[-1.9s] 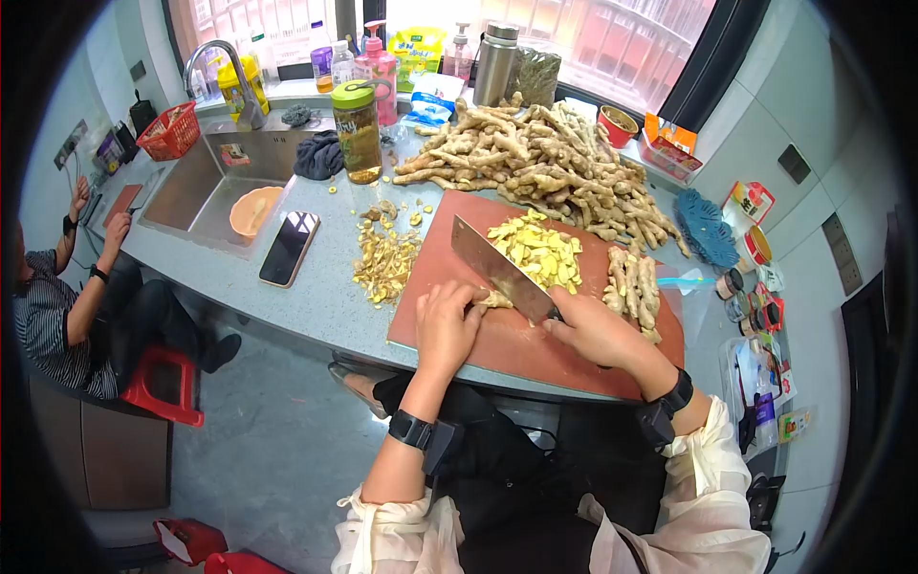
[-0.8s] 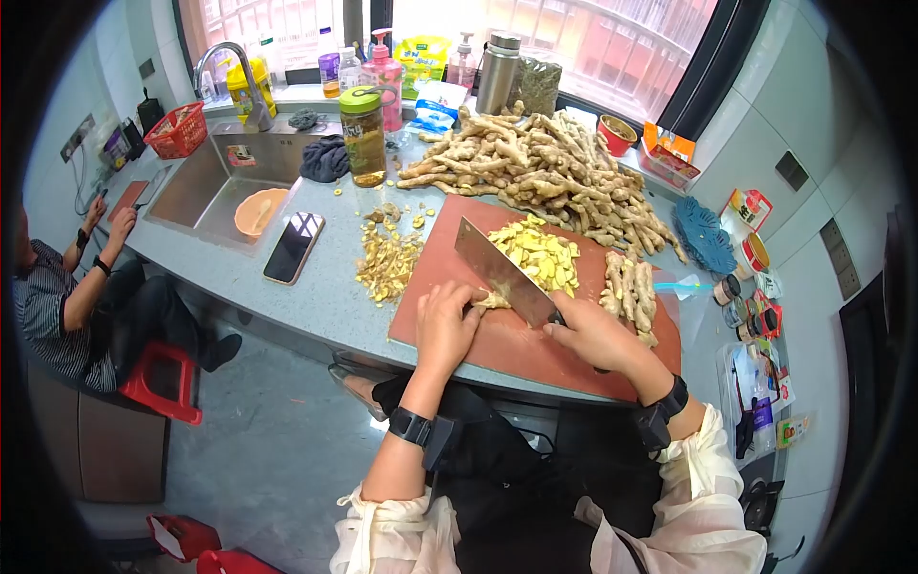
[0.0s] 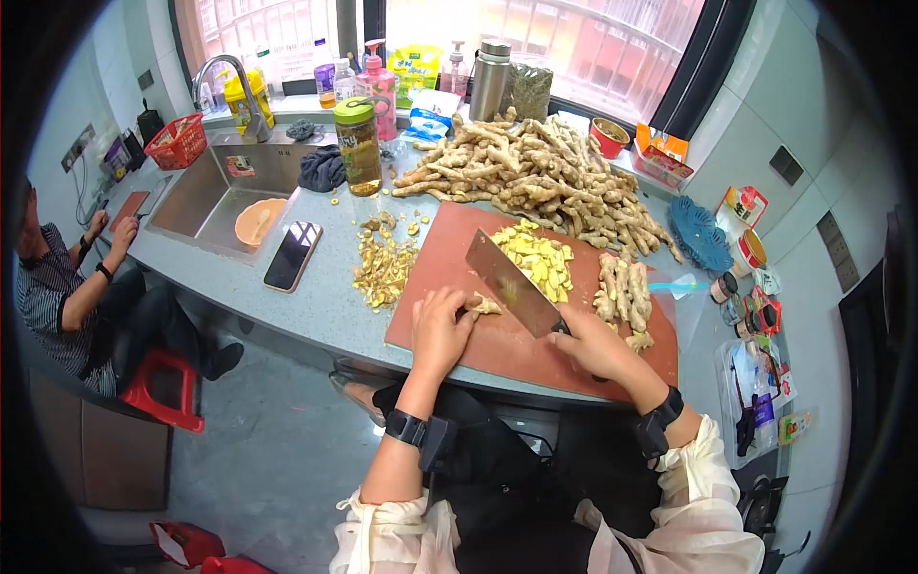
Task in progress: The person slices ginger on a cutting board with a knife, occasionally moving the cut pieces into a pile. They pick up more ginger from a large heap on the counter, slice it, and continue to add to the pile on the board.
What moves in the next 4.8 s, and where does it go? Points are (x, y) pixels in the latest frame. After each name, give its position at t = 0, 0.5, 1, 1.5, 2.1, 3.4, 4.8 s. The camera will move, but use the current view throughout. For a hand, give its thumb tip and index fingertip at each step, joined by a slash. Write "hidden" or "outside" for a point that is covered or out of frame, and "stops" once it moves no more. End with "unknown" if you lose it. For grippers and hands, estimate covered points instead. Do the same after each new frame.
steel cleaver with black handle: (516, 287) (509, 284) (484, 273) (505, 282) (488, 272) (506, 282) (504, 281)
right hand: (549, 342)/(559, 325) (547, 337)/(557, 320) (521, 323)/(532, 309) (544, 333)/(551, 311) (522, 323)/(532, 306) (541, 333)/(552, 316) (540, 334)/(549, 316)

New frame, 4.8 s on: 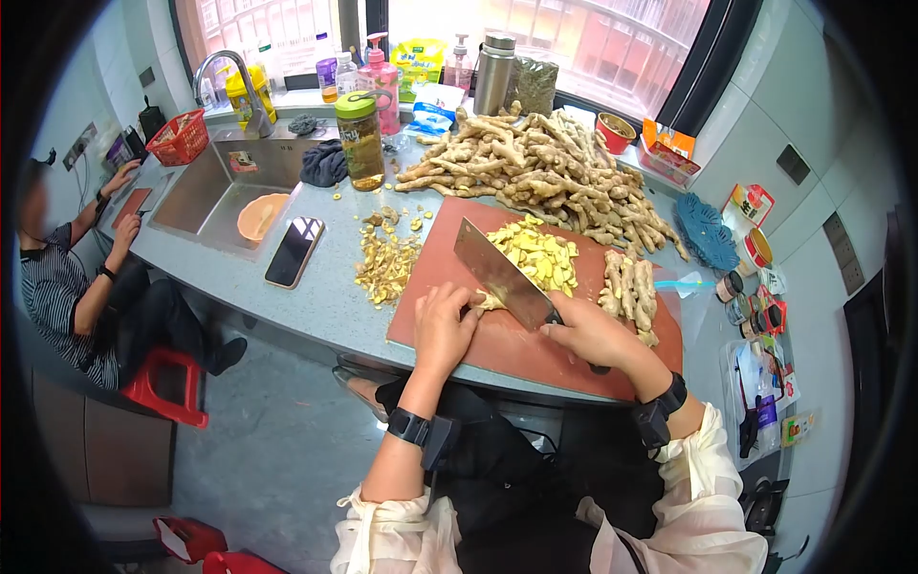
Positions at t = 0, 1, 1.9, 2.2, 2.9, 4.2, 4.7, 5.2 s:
right hand: (544, 333)/(554, 315) (529, 333)/(542, 318) (547, 333)/(551, 313) (545, 331)/(554, 314) (530, 330)/(532, 303) (550, 333)/(548, 293) (552, 332)/(552, 293) (545, 333)/(550, 312)

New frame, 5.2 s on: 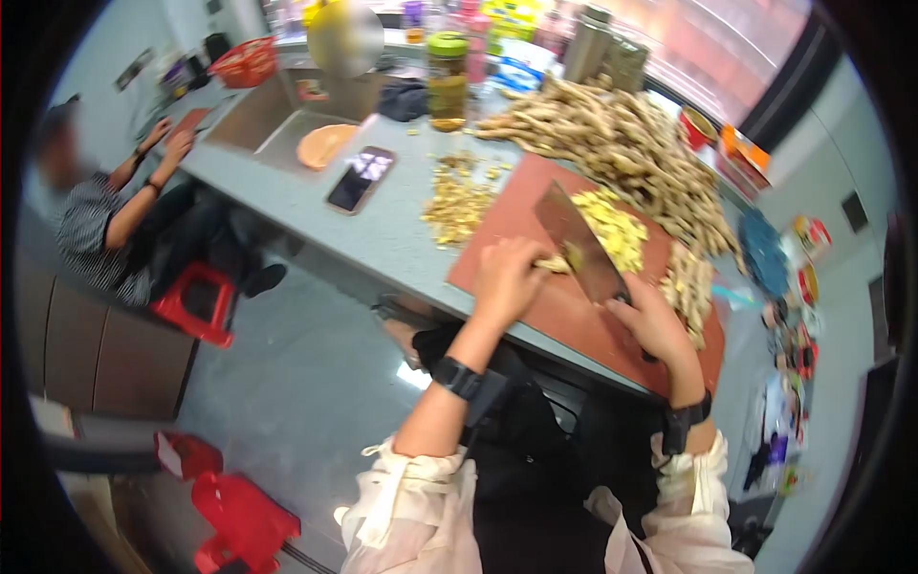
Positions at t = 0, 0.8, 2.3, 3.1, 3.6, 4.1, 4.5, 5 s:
steel cleaver with black handle: (582, 247) (585, 249) (596, 239) (567, 236) (578, 252) (580, 243) (585, 249) (554, 223)
right hand: (608, 307)/(615, 288) (609, 314)/(619, 304) (620, 304)/(624, 285) (596, 295)/(610, 281) (610, 311)/(621, 299) (603, 302)/(613, 286) (610, 311)/(618, 299) (588, 284)/(588, 261)

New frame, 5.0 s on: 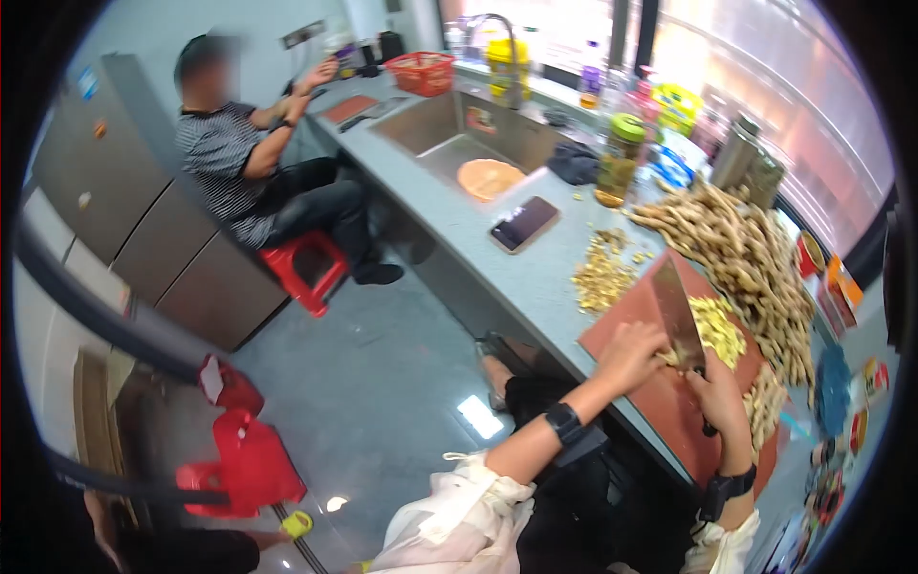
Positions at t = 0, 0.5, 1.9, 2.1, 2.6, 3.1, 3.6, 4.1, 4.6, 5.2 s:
steel cleaver with black handle: (678, 319) (687, 348) (682, 326) (688, 338) (694, 348) (691, 339) (694, 344) (685, 327) (696, 349) (687, 329)
right hand: (689, 380)/(694, 360) (698, 405)/(704, 383) (685, 387)/(698, 377) (690, 393)/(703, 379) (697, 408)/(708, 399) (692, 396)/(704, 382) (697, 405)/(710, 392) (686, 386)/(699, 374) (701, 410)/(713, 399) (691, 390)/(704, 379)

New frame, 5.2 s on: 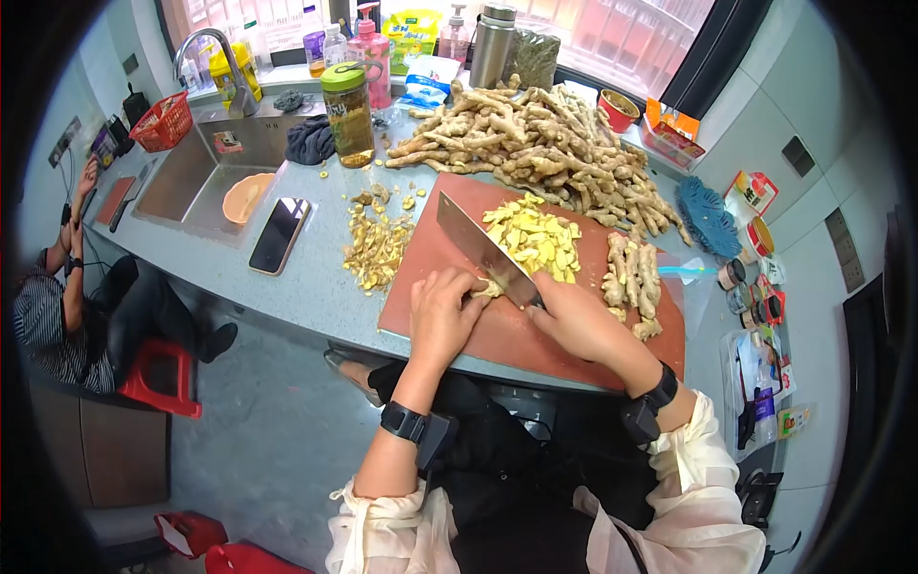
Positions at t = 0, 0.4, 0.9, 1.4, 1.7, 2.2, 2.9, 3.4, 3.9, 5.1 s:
steel cleaver with black handle: (489, 254) (513, 277) (493, 263) (519, 268) (515, 275) (514, 244) (427, 258) (423, 267) (463, 275) (474, 283)
small knob of ginger: (489, 290) (489, 290) (488, 290) (489, 291) (491, 291) (494, 293) (491, 291) (489, 290) (497, 307) (500, 303)
left hand: (484, 299)/(479, 291) (484, 300)/(477, 291) (483, 300)/(477, 292) (481, 300)/(478, 291) (479, 299)/(476, 292) (490, 302)/(483, 288) (420, 327)/(429, 313) (422, 334)/(426, 316) (447, 341)/(443, 316) (448, 339)/(436, 328)
right hand: (530, 314)/(541, 293) (558, 335)/(569, 317) (531, 321)/(543, 302) (562, 328)/(573, 308) (556, 334)/(563, 310) (546, 333)/(545, 283) (505, 316)/(501, 293) (494, 287)/(497, 266) (507, 330)/(503, 308) (514, 339)/(506, 308)

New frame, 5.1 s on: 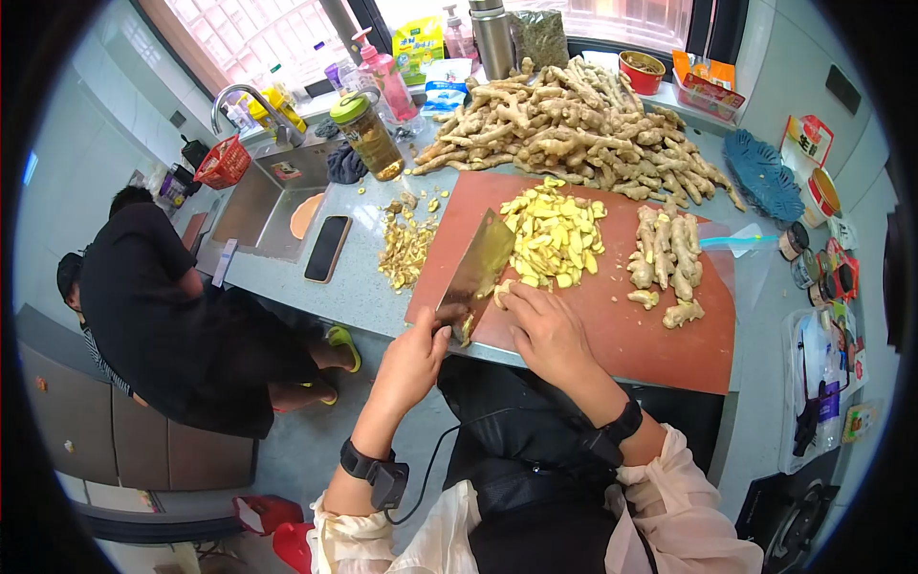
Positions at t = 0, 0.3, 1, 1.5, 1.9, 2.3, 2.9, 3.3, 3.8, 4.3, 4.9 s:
steel cleaver with black handle: (475, 276) (481, 275) (453, 269) (458, 271) (461, 273) (468, 274) (460, 273) (455, 272) stops
small knob of ginger: (503, 293) (504, 292) (498, 288) (492, 283) stops
left hand: (449, 330)/(442, 319) (453, 329)/(437, 325) (432, 323)/(416, 324) unknown
right hand: (521, 328)/(508, 298) (521, 328)/(507, 297) (520, 320)/(504, 286) (509, 303)/(494, 284) unknown

